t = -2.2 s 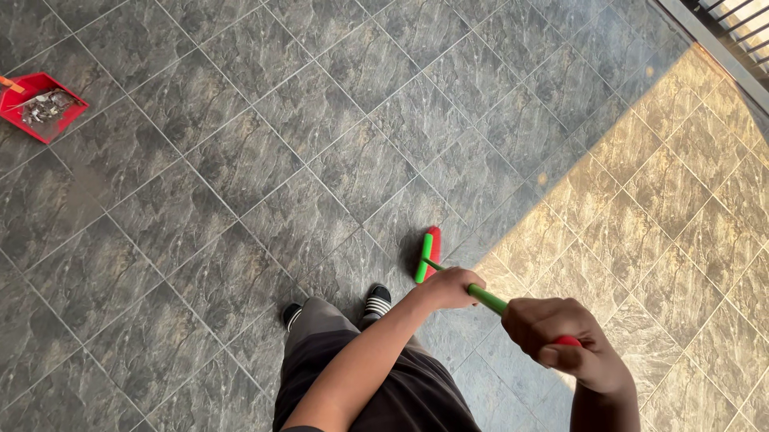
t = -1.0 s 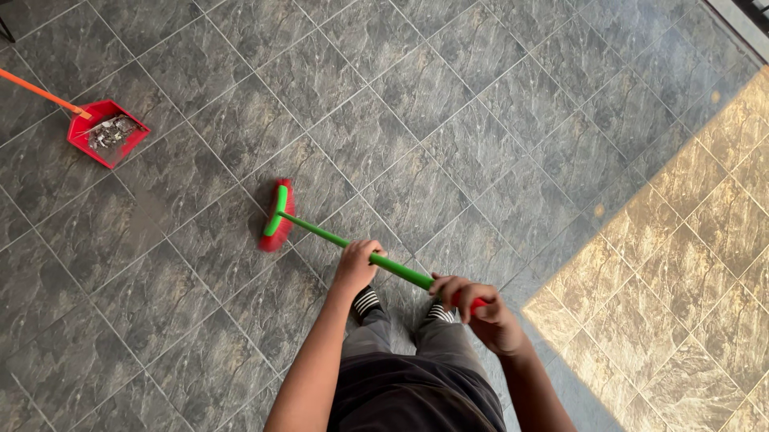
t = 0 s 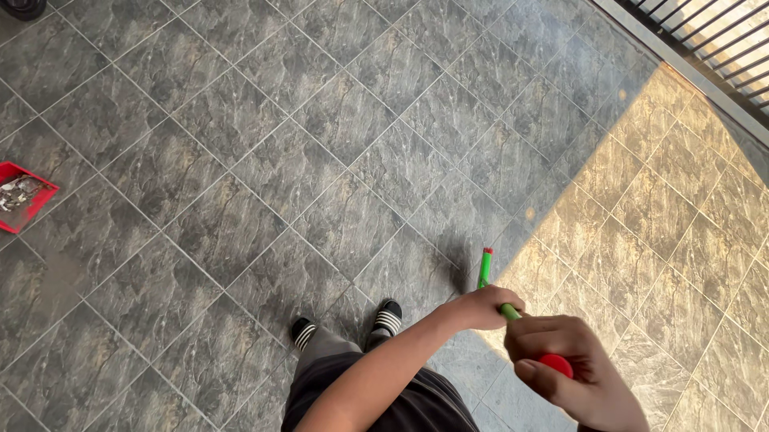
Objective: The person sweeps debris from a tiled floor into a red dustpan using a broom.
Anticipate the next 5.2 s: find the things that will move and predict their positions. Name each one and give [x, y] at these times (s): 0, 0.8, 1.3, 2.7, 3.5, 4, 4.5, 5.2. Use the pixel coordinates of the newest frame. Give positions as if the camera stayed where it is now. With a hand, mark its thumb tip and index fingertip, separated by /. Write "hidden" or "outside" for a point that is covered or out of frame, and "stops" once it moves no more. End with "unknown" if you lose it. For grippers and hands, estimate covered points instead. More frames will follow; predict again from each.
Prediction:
green broom with red bristles: [508, 312] [413, 273] [274, 244] [311, 146] [207, 133] [104, 147] [71, 84] [47, 111]
left hand: [519, 321]/[518, 320] [422, 280]/[415, 277] [298, 240]/[292, 242] [343, 159]/[339, 158] [256, 149]/[253, 148] [147, 161]/[146, 155] [128, 95]/[135, 101] [97, 104]/[109, 123]
right hand: [534, 375]/[555, 378] [553, 321]/[539, 328] [353, 244]/[354, 264] [348, 115]/[362, 126] [226, 49]/[243, 83] [130, 74]/[153, 103] outside [36, 40]/[77, 57]

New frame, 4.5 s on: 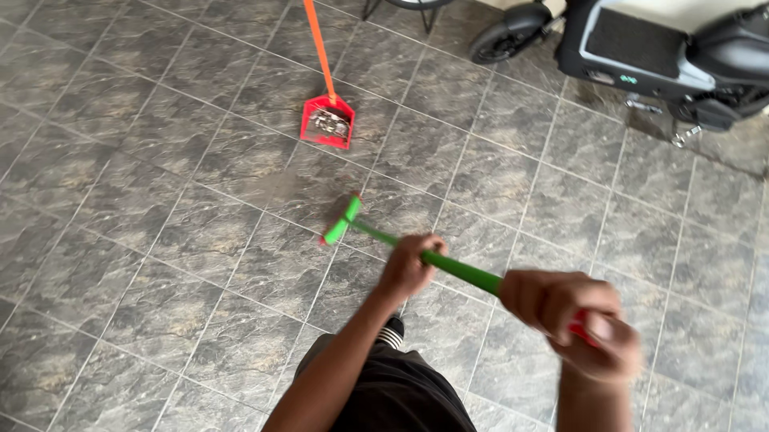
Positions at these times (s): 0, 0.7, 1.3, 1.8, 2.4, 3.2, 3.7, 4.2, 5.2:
green broom with red bristles: [435, 259] [401, 239] [312, 261] [262, 241] [306, 188] [318, 215] [390, 154] [384, 151] [359, 133]
left hand: [443, 250]/[442, 255] [422, 230]/[411, 240] [337, 266]/[332, 271] [283, 236]/[285, 240] [343, 187]/[346, 193] [332, 219]/[333, 221] [406, 155]/[406, 158] [396, 162]/[396, 167] [385, 136]/[385, 140]
right hand: [595, 318]/[570, 341] [466, 285]/[468, 302] [420, 165]/[409, 203] [315, 202]/[316, 220] [346, 201]/[355, 220] [370, 137]/[374, 154] [462, 118]/[473, 131] [487, 23]/[480, 73] [418, 136]/[428, 154]

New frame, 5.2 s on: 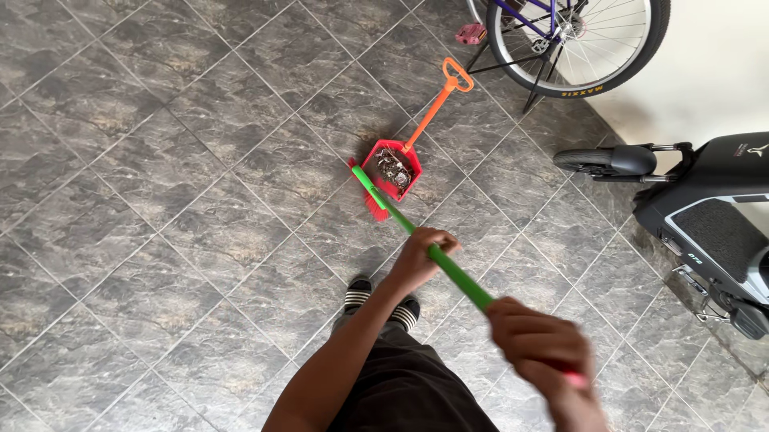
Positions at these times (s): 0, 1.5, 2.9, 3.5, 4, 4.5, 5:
green broom with red bristles: [439, 256] [452, 255] [455, 261] [377, 285] [451, 271] [522, 382] [451, 315]
left hand: [458, 248]/[455, 250] [467, 256]/[465, 258] [466, 266]/[466, 268] [386, 286]/[386, 288] [464, 261]/[464, 262] [521, 385]/[516, 393] [458, 314]/[451, 315]
right hand: [522, 367]/[517, 374] [629, 340]/[607, 368] [698, 351]/[656, 389] [484, 272]/[487, 301] [548, 426]/[533, 419] outside outside

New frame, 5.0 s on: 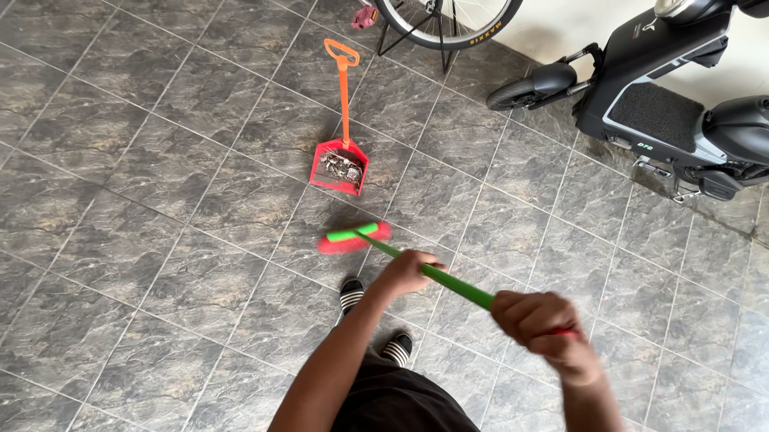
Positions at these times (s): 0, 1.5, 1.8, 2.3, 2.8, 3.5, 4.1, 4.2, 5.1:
green broom with red bristles: [431, 271] [423, 252] [414, 260] [422, 280] [419, 253] [430, 292] [449, 285] [442, 288] [457, 265]
left hand: [444, 270]/[440, 274] [438, 249]/[419, 260] [430, 256]/[411, 263] [440, 272]/[425, 280] [441, 252]/[427, 254] [450, 284]/[424, 295] [468, 283]/[449, 291] [462, 285]/[439, 295] [482, 261]/[458, 279]
right hand: [535, 342]/[550, 346] [459, 312]/[463, 333] [458, 322]/[465, 341] [479, 371]/[488, 390] [415, 344]/[428, 355] [527, 401]/[533, 419] [465, 343]/[462, 362] [493, 339]/[489, 363] [676, 307]/[613, 344]

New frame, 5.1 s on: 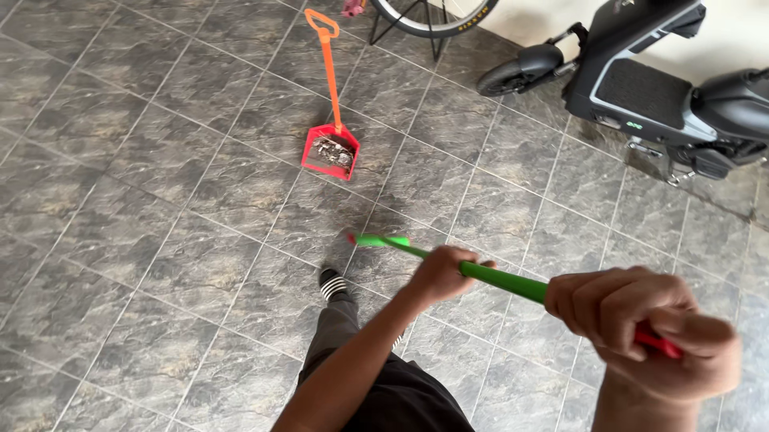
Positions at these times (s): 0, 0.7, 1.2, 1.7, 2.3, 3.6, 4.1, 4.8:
green broom with red bristles: [471, 270] [397, 263] [443, 273] [405, 282] [432, 273] [477, 282] [448, 245] [402, 244]
left hand: [493, 265]/[469, 283] [416, 251]/[400, 271] [463, 265]/[453, 284] [424, 270]/[426, 269] [455, 267]/[448, 283] [508, 277]/[486, 296] [468, 241]/[449, 262] [433, 243]/[413, 255]
right hand: [703, 315]/[637, 351] [458, 315]/[466, 329] [539, 335]/[571, 363] [485, 316]/[482, 341] [583, 332]/[576, 337] [586, 346]/[586, 352] [540, 258]/[552, 265] [544, 309]/[539, 330]

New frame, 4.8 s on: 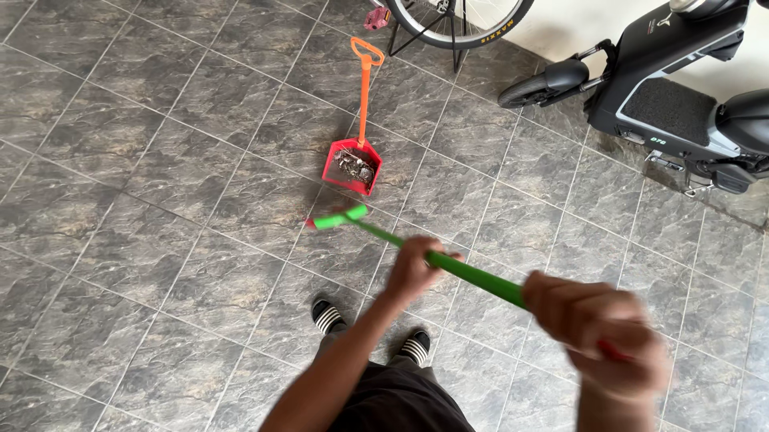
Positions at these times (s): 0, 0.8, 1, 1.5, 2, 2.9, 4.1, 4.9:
green broom with red bristles: [439, 259] [445, 245] [454, 247] [351, 330] [389, 253] [275, 230] [338, 230] [324, 224]
left hand: [461, 256]/[440, 268] [461, 246]/[438, 254] [468, 244]/[448, 261] [351, 325]/[348, 327] [406, 238]/[407, 241] [291, 228]/[289, 229] [354, 224]/[352, 230] [340, 218]/[333, 233]
right hand: [609, 336]/[599, 355] [598, 297]/[580, 307] [686, 225]/[647, 257] [405, 254]/[420, 275] [477, 258]/[494, 267] [335, 258]/[345, 261] [435, 231]/[441, 234] [369, 230]/[392, 230]

